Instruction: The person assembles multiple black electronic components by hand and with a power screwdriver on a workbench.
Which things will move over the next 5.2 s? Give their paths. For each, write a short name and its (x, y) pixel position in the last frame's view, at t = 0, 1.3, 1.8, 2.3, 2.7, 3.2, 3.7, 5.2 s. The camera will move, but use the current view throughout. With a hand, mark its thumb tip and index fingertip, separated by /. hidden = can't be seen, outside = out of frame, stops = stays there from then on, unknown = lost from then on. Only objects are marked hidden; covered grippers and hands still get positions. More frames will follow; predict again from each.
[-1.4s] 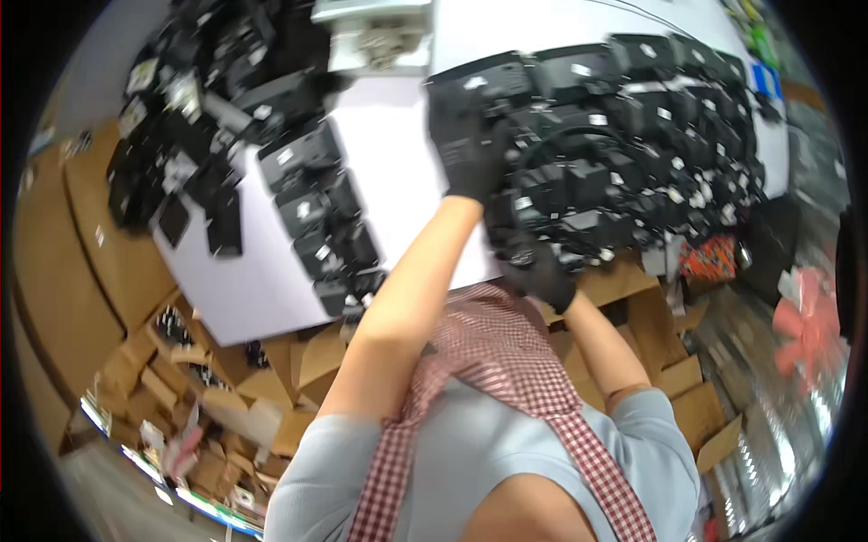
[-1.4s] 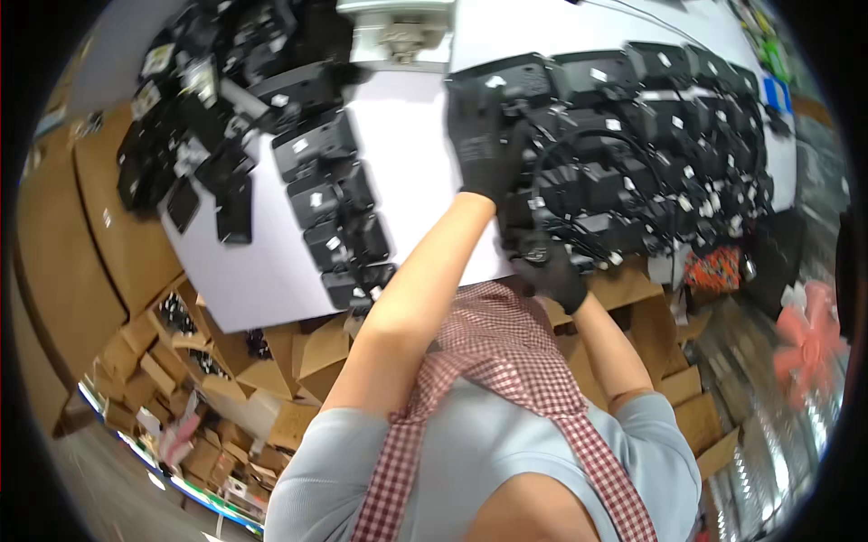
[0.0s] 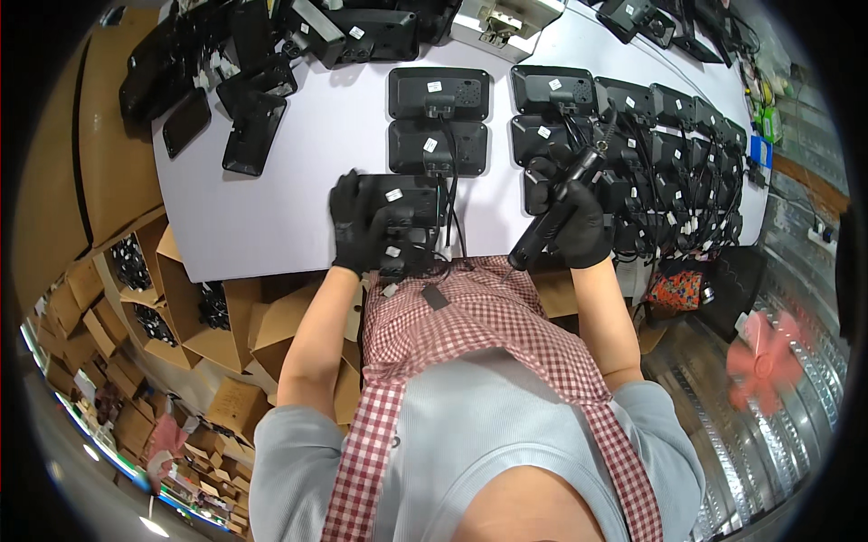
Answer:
black corded power screwdriver: (559, 210) (579, 18) outside (449, 29) (425, 39) (416, 37) (534, 43) (430, 114)
small black monitor with cable: (438, 93) (441, 63) (439, 65) (426, 73) (417, 74) (414, 74) (440, 77) (422, 74)
small black monitor with cable: (396, 202) (472, 194) stops
small black monitor with cable: (399, 253) (462, 241) stops
left hand: (386, 211)/(370, 177) (488, 113)/(471, 73) (486, 112)/(472, 72) (488, 105)/(476, 76) (484, 98)/(475, 74) (484, 95)/(472, 73) (485, 111)/(473, 78) (476, 114)/(479, 88)
right hand: (572, 184)/(551, 149) outside outside (442, 19)/outside (414, 40)/(407, 24) (388, 48)/(386, 33) (542, 17)/(536, 11) (404, 119)/(399, 100)

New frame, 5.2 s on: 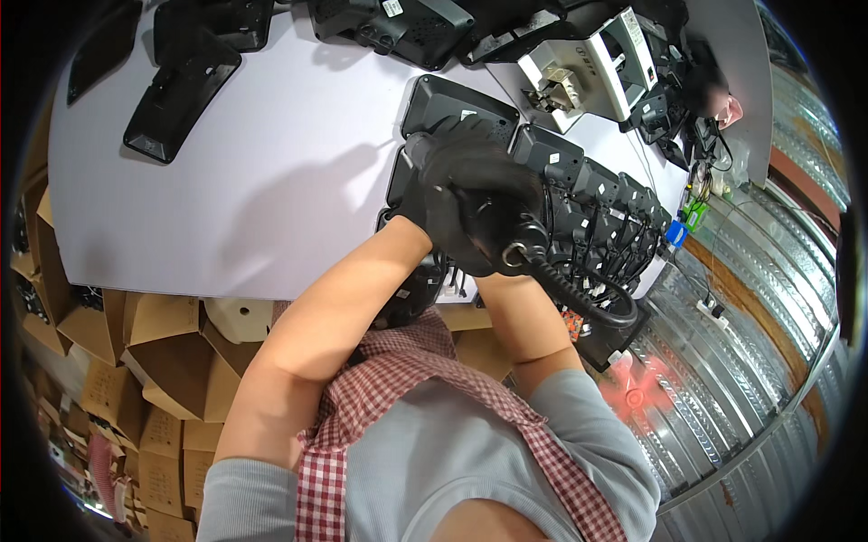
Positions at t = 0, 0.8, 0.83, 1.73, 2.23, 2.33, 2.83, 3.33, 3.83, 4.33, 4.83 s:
black corded power screwdriver: (488, 210) (634, 168) (636, 165) (491, 219) (593, 214) (644, 207) (585, 219) (482, 261) (441, 301) (441, 298) (475, 277)
left hand: (498, 192)/(511, 160) (487, 176)/(498, 141) (489, 174)/(499, 141) (485, 217)/(489, 183) (475, 220)/(483, 187) (474, 220)/(481, 189) (476, 215)/(488, 182) stops
right hand: (440, 189)/(455, 169) (641, 147)/(647, 133) (631, 140)/(636, 127) (453, 210)/(466, 185) (594, 203)/(573, 183) (670, 202)/(674, 182) (606, 215)/(601, 194) (452, 254)/(474, 239) (402, 328)/(403, 310) (424, 333)/(416, 315) (451, 310)/(464, 298)

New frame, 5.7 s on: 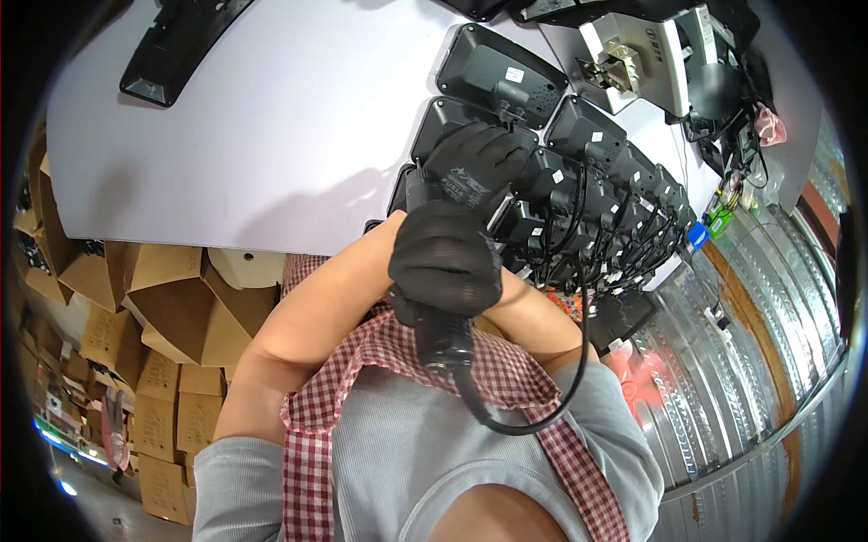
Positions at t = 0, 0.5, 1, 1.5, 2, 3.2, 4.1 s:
black corded power screwdriver: (437, 278) (690, 228) (603, 197) (540, 278) (486, 298) (698, 194) (464, 312)
small black monitor with cable: (423, 195) (423, 195) (423, 195) (438, 186) (443, 184) (445, 192) (446, 175)
left hand: (506, 183)/(526, 156) (501, 188)/(516, 155) (501, 195)/(522, 165) (485, 224)/(493, 182) (490, 222)/(501, 182) (483, 218)/(498, 173) (487, 228)/(500, 206)
right hand: (392, 293)/(394, 279) (717, 234)/(731, 220) (609, 183)/(591, 135) (556, 292)/(587, 258) (440, 285)/(448, 276) (729, 183)/(746, 185) (429, 341)/(433, 322)

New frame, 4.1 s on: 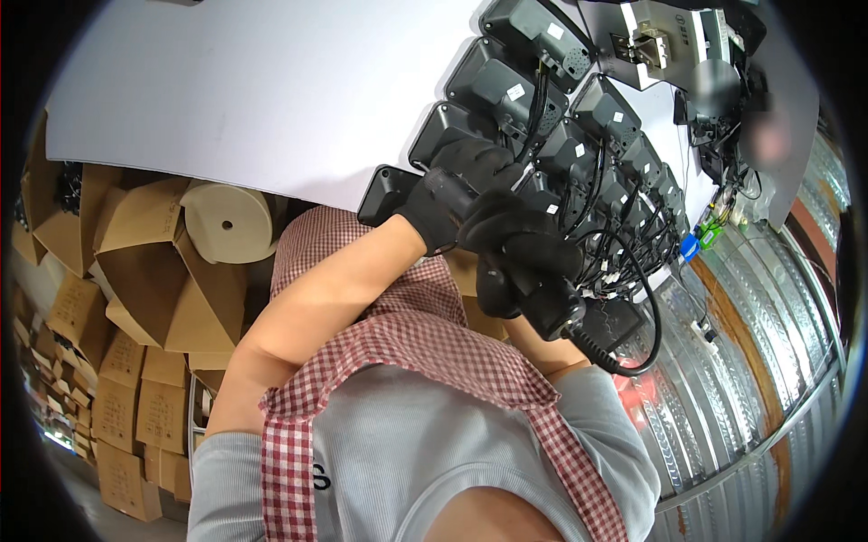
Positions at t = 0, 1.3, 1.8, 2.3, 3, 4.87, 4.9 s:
black corded power screwdriver: (505, 251) (719, 133) (653, 227) (480, 283) (448, 285) (692, 147) (686, 164)
left hand: (503, 194)/(520, 171) (492, 193)/(513, 166) (502, 194)/(518, 171) (504, 187)/(520, 165) (503, 187)/(519, 168) (464, 237)/(479, 216) (458, 238)/(472, 216)
right hand: (455, 291)/(465, 261) (703, 89)/(723, 90) (694, 268)/(703, 219) (378, 269)/(388, 235) (424, 325)/(425, 319) (731, 157)/(733, 137) (729, 177)/(728, 149)

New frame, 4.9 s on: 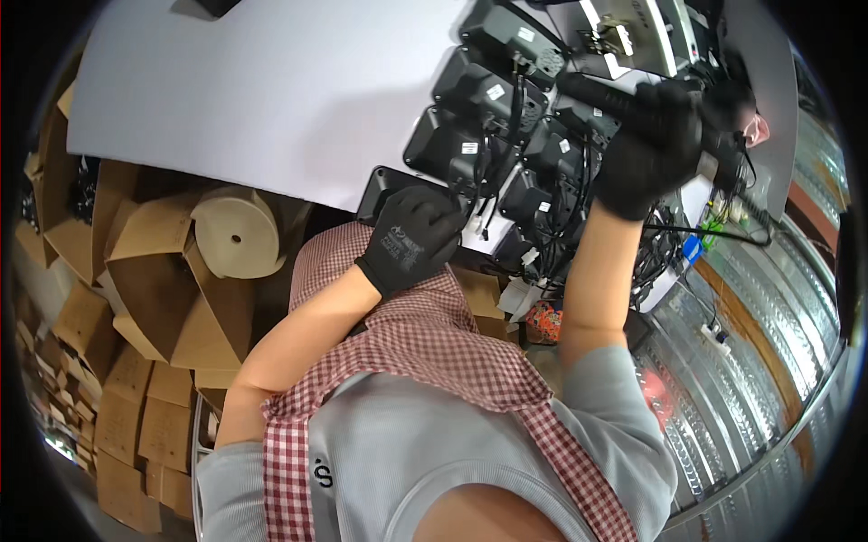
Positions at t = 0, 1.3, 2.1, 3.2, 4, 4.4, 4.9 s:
black corded power screwdriver: (651, 125) (484, 221) (602, 148) (379, 303) (604, 286) (611, 301) (609, 287)
small black monitor with cable: (408, 203) (405, 202) (410, 196) (412, 194) (368, 185) (355, 180) (347, 180)
left hand: (451, 234)/(461, 210) (449, 230)/(461, 207) (446, 221)/(455, 199) (450, 220)/(460, 202) (399, 211)/(409, 191) (385, 174)/(396, 163) (396, 134)/(393, 123)
right hand: (696, 127)/(688, 100) (448, 233)/(440, 191) (669, 156)/(665, 124) (362, 322)/(345, 305) (614, 275)/(626, 259) (624, 289)/(632, 278) (596, 275)/(603, 270)

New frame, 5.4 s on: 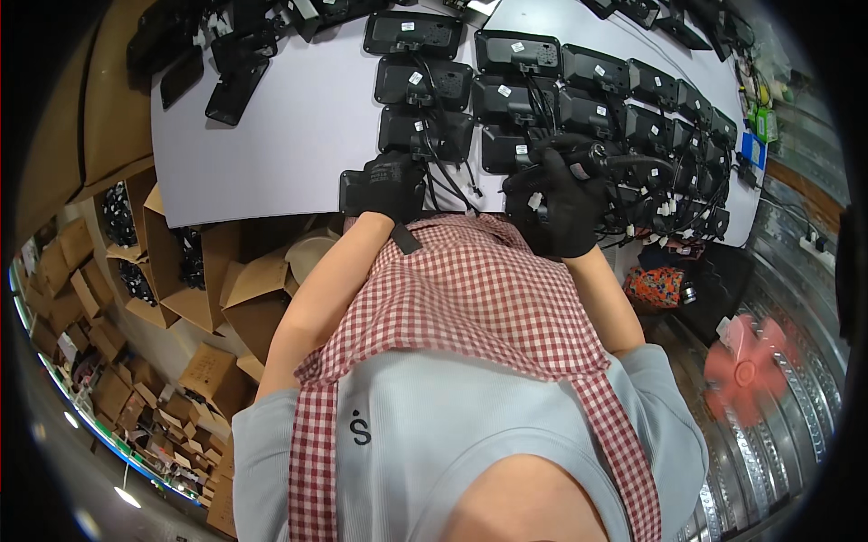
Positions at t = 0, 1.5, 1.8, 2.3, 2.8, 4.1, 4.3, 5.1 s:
black corded power screwdriver: (559, 168) (524, 228) (545, 255) (686, 284) (711, 240) (753, 235) (753, 235) hidden
white and black screw feeder machine: (477, 9) (477, 9) outside outside outside hidden hidden (718, 71)
left hand: (422, 181)/(416, 168) (417, 158)/(424, 143) outside outside outside unknown
right hand: (549, 158)/(547, 149) (505, 213)/(510, 200) (525, 222)/(535, 216) (705, 269)/(702, 269) (715, 233)/(715, 229) (743, 175)/(750, 167) (713, 108)/(704, 90) (779, 157)/(782, 160)

